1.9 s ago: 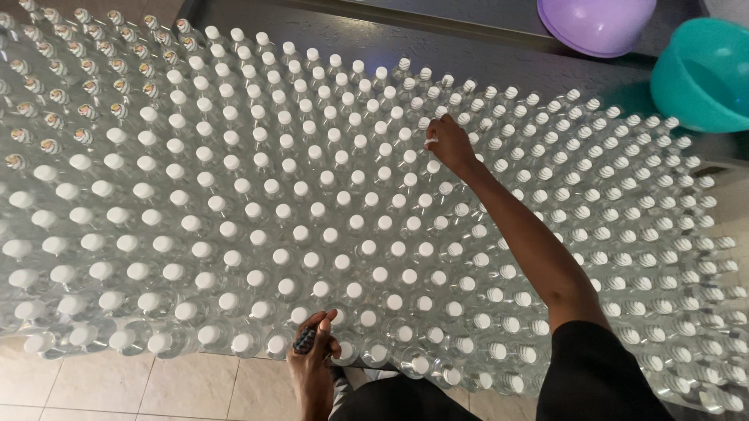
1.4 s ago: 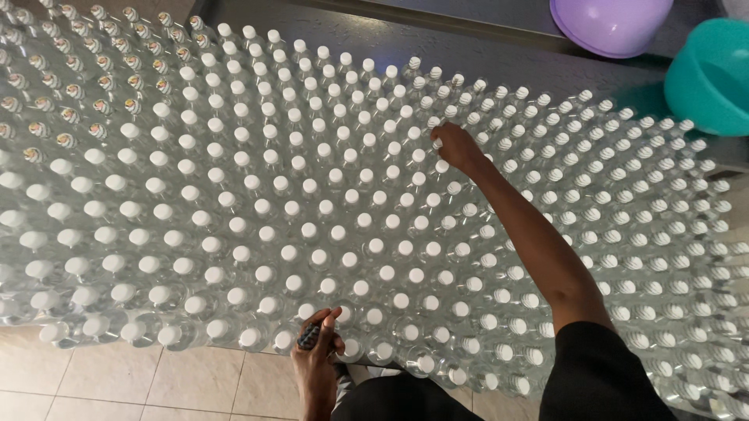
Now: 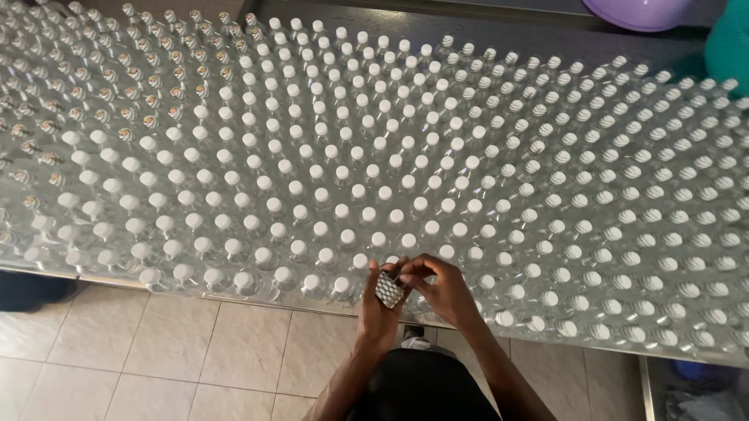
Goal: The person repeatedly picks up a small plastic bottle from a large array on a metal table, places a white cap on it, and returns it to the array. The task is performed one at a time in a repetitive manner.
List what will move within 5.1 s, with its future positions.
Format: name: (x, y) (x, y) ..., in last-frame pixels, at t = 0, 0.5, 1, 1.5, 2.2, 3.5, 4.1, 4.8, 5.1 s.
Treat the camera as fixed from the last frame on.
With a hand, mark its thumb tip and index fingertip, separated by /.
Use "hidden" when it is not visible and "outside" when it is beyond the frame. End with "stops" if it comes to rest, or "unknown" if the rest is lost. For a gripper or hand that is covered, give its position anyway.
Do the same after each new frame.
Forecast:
bunch of striped plastic cap seals: (389, 290) (397, 311) (410, 302) (428, 275) (442, 251) (395, 270) (396, 266) stops
striped plastic cap seal: (397, 275) (414, 293) (431, 288) (458, 273) (470, 255) (481, 128) (482, 128) (479, 132) (462, 138)
left hand: (372, 266)/(393, 267) (404, 290)/(416, 292) (421, 285)/(433, 291) (452, 275)/(448, 270) (466, 247)/(458, 244) (417, 256)/(413, 256) (419, 253)/(415, 253) (414, 253)/(411, 253) (377, 243)/(400, 243)
right hand: (401, 279)/(404, 272) (421, 293)/(419, 284) (442, 288)/(435, 278) (465, 273)/(467, 270) (483, 263)/(481, 257) (480, 124)/(479, 124) (479, 131)/(480, 125) (478, 140)/(473, 130) (469, 148)/(466, 127)

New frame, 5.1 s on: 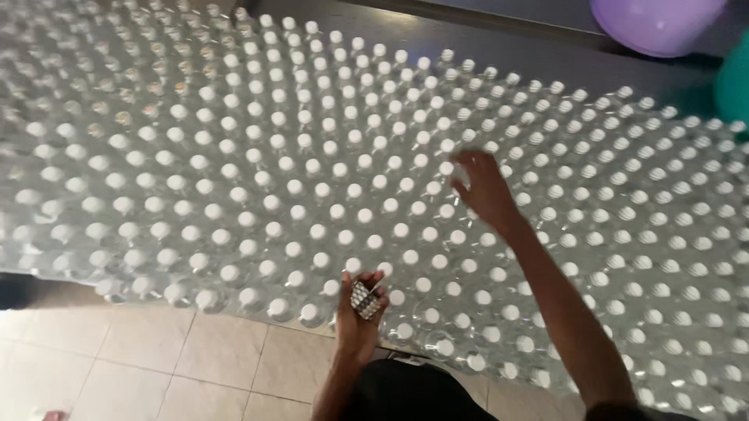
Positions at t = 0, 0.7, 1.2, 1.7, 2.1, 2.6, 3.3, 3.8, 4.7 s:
bunch of striped plastic cap seals: (365, 301) (363, 323) (357, 354) (351, 343) (346, 331) (355, 319) (363, 313) (352, 319) (361, 313)
striped plastic cap seal: hidden hidden (372, 334) (377, 343) (374, 338) (384, 332) (476, 189) (460, 189) (460, 189)
left hand: (344, 276)/(369, 277) (347, 297)/(370, 301) (364, 330)/(374, 337) (371, 336)/(373, 340) (368, 331)/(365, 328) (381, 318)/(376, 316) (386, 302)/(384, 299) (372, 305)/(371, 307) (379, 300)/(381, 303)
right hand: (453, 179)/(451, 157) (367, 321)/(374, 315) (368, 343)/(370, 329) (374, 343)/(380, 340) (377, 352)/(380, 346) (384, 356)/(384, 343) (477, 183)/(470, 186) (459, 180)/(458, 183) (457, 187)/(459, 187)

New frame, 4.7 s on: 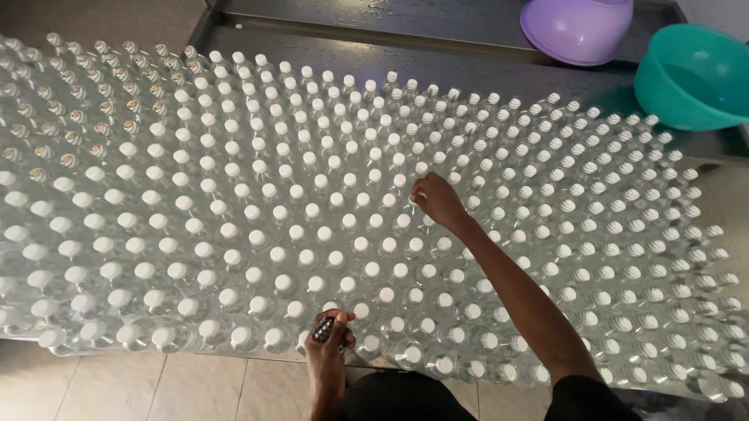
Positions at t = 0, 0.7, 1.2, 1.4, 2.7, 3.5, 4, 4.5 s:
bunch of striped plastic cap seals: (324, 330) (320, 333) (316, 334) (314, 334) (332, 325) (330, 330) (331, 333) (345, 328)
striped plastic cap seal: hidden hidden hidden hidden hidden hidden (347, 314) (368, 320)
left hand: (341, 314)/(344, 317) (338, 317)/(342, 321) (334, 318)/(339, 323) (332, 319)/(335, 323) (310, 305)/(340, 294) (302, 314)/(340, 301) (325, 309)/(343, 318) (366, 322)/(365, 324)
right hand: (412, 198)/(414, 198) (411, 206)/(407, 194) (408, 210)/(408, 194) (408, 212)/(409, 194) (334, 333)/(335, 314) (326, 334)/(327, 312) (343, 328)/(348, 306) (366, 325)/(364, 316)

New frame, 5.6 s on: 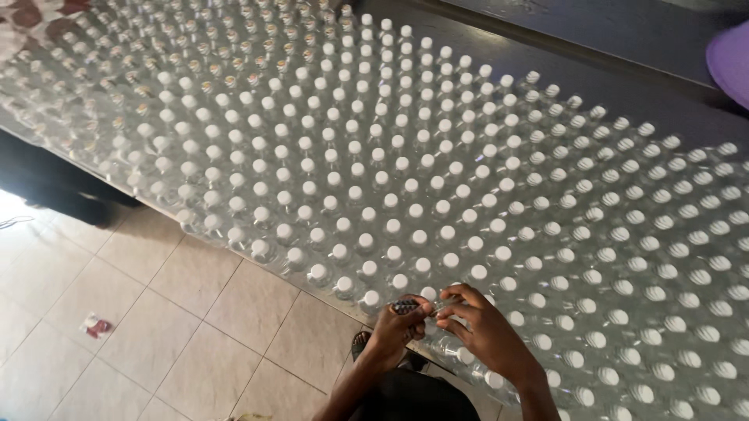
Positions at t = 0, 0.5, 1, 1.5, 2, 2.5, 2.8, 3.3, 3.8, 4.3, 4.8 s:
bunch of striped plastic cap seals: (405, 308) (416, 297) (430, 297) (407, 296) (400, 293) stops
striped plastic cap seal: (434, 310) (450, 304) (463, 299) (529, 262) (521, 250) (508, 249) stops
left hand: (428, 307)/(428, 309) (445, 296)/(438, 295) (459, 297)/(453, 294) (433, 294)/(432, 294) (424, 291)/(421, 291) (424, 292)/(421, 292) (425, 293)/(422, 292) (427, 294)/(424, 294) (425, 294)/(421, 295) (420, 292)/(418, 290) (420, 289)/(420, 290)
right hand: (438, 324)/(439, 323) (451, 320)/(452, 310) (464, 304)/(464, 305) (537, 262)/(536, 260) (525, 247)/(520, 246) (510, 246)/(505, 247) (507, 251)/(505, 252) (506, 254)/(507, 252) (502, 258)/(508, 233) (495, 257)/(503, 248) (500, 260)/(501, 242)

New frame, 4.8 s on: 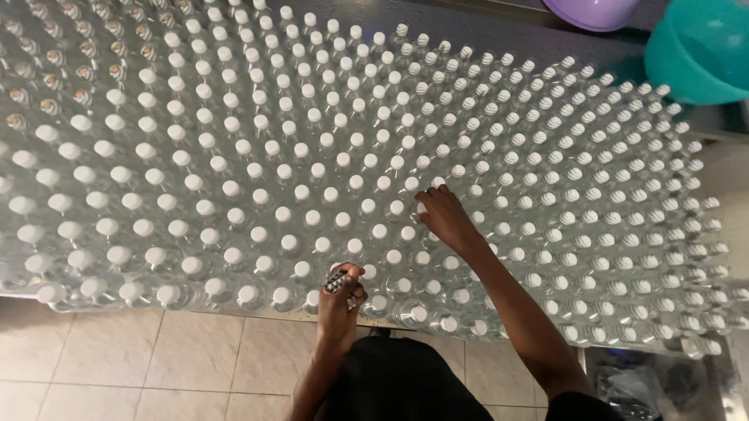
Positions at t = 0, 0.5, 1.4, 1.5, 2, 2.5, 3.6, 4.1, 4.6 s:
bunch of striped plastic cap seals: (337, 282) (349, 281) (345, 299) (348, 302) (351, 296) (367, 291) (369, 279) (350, 281) (340, 283)
striped plastic cap seal: hidden hidden hidden (355, 290) (374, 289) (392, 291) (404, 272) (412, 227) (406, 232)
left hand: (355, 272)/(355, 273) (326, 258)/(355, 257) (324, 274)/(351, 278) (331, 272)/(354, 277) (369, 283)/(373, 291) (393, 292)/(386, 294) (399, 271)/(391, 270) (376, 271)/(372, 267) (366, 270)/(363, 271)
right hand: (421, 216)/(416, 199) (357, 290)/(362, 271) (351, 302)/(355, 280) (355, 300)/(359, 286) (373, 302)/(372, 277) (390, 299)/(392, 282) (406, 280)/(408, 275) (413, 222)/(415, 230) (406, 224)/(410, 234)

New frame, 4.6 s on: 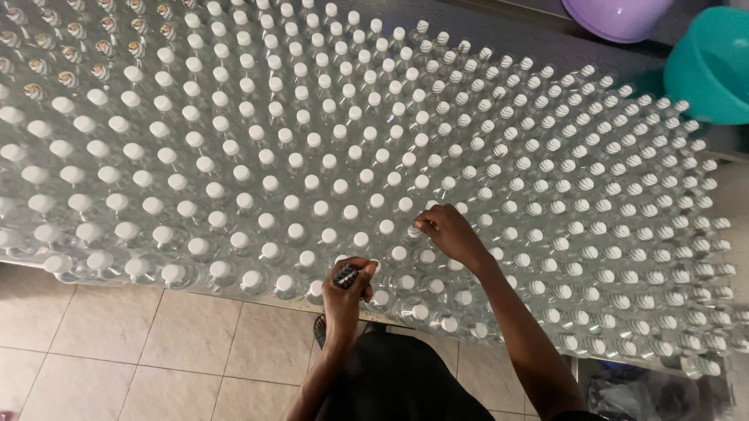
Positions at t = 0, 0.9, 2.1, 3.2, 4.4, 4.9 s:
bunch of striped plastic cap seals: (346, 276) (343, 274) (345, 276) (344, 288) (338, 316) (364, 300)
striped plastic cap seal: hidden hidden hidden hidden (366, 323) (397, 299)
left hand: (373, 265)/(370, 267) (370, 263)/(366, 265) (370, 265)/(367, 265) (325, 262)/(352, 268) (363, 322)/(359, 322) (394, 297)/(385, 295)
right hand: (415, 223)/(418, 233) (414, 239)/(414, 226) (412, 240)/(409, 228) (352, 284)/(354, 269) (366, 331)/(369, 326) (403, 316)/(400, 307)

